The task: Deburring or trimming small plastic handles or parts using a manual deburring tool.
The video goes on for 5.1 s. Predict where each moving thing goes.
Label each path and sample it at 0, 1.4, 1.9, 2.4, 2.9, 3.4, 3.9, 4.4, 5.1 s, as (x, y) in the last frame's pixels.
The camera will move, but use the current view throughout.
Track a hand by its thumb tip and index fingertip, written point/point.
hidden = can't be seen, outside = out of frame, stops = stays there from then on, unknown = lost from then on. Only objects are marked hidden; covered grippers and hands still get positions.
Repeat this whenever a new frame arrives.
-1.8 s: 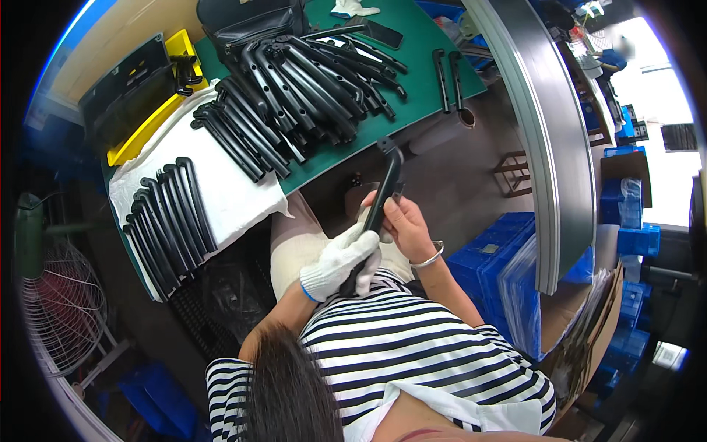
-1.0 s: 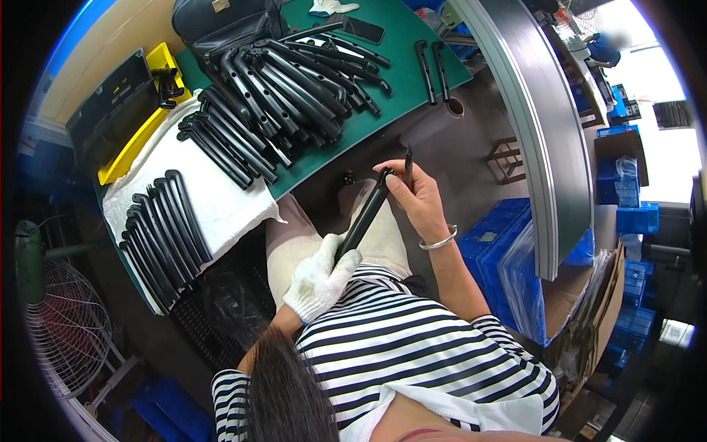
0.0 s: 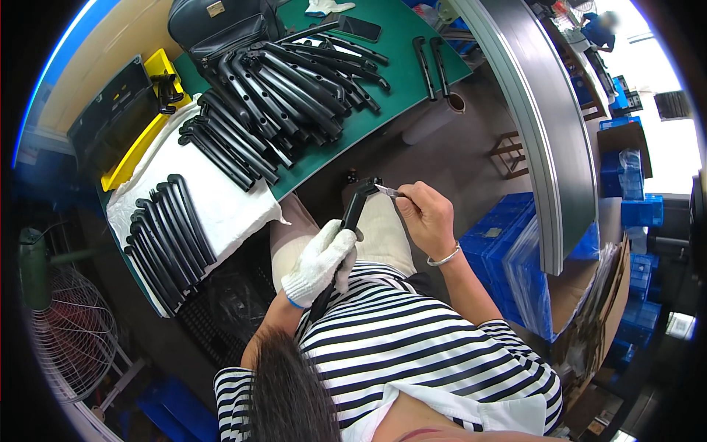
small deburring knife: (398, 196) (391, 185) (423, 164) (387, 152) (406, 177) (398, 185) (385, 156) (399, 182) (403, 197)
black bent plastic handle: (340, 245) (343, 254) (369, 244) (231, 216) (192, 217) (200, 214) stops
black bent plastic handle: (224, 154) (224, 154) (224, 154) (224, 154) (224, 154) (219, 152) (315, 210) (354, 239) (343, 245)
left hand: (349, 233)/(358, 240) (394, 228)/(377, 219) (340, 261)/(356, 285) (241, 229)/(223, 224) (188, 214)/(178, 217) (236, 157)/(227, 164) (316, 232)/(319, 238) (358, 249)/(350, 237) (350, 243)/(357, 245)
right hand: (396, 198)/(402, 193) (378, 193)/(384, 202) (407, 166)/(410, 183) (377, 156)/(373, 177) (396, 181)/(393, 197) (388, 192)/(387, 207) (373, 163)/(360, 160) (378, 190)/(382, 188) (402, 198)/(406, 194)

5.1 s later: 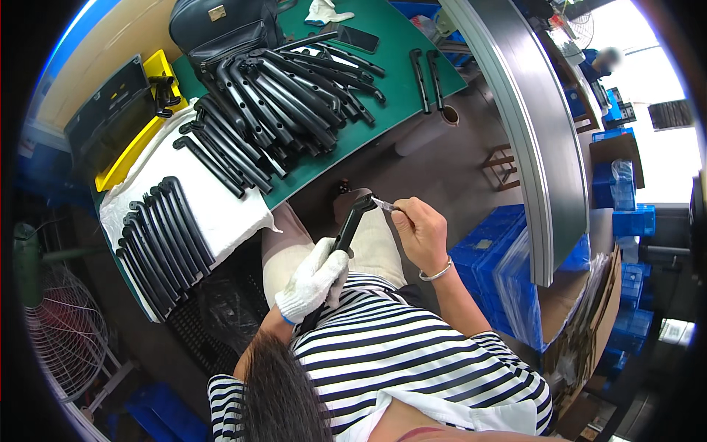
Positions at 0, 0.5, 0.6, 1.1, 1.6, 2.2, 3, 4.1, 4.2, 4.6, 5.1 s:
small deburring knife: (394, 210) (393, 212) (398, 199) (392, 211) (383, 201) (417, 190) (393, 197) (426, 175) (425, 184) (391, 208) (375, 211)
black bent plastic handle: (335, 256) (337, 256) (342, 261) (345, 269) (323, 266) (345, 245) (337, 252) (285, 231) (220, 230) (172, 226) (175, 229)
left hand: (341, 254)/(348, 256) (341, 256)/(347, 259) (343, 263)/(350, 265) (348, 259)/(355, 274) (368, 249)/(357, 239) (285, 231)/(304, 258) (323, 277)/(314, 269) (282, 250)/(296, 254) (232, 246)/(229, 246) (189, 238)/(172, 241) (227, 163)/(213, 169)
right hand: (393, 211)/(397, 206) (390, 215)/(396, 211) (400, 203)/(404, 202) (374, 222)/(375, 218) (367, 211)/(379, 218) (400, 191)/(403, 202) (382, 200)/(375, 212) (414, 163)/(402, 177) (417, 171)/(411, 187) (384, 204)/(381, 216) (373, 213)/(368, 225)

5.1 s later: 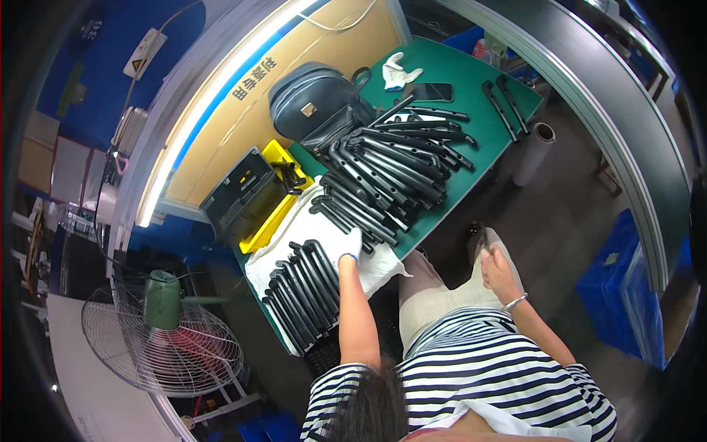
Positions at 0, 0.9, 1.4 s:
small deburring knife: (488, 248) (493, 221) (484, 225)
black bent plastic handle: (344, 227) (461, 283) (456, 294)
left hand: (357, 226)/(346, 232) (441, 294)/(454, 307) (449, 278)/(462, 287)
right hand: (486, 250)/(485, 262) (475, 224)/(467, 224) (475, 229)/(463, 238)

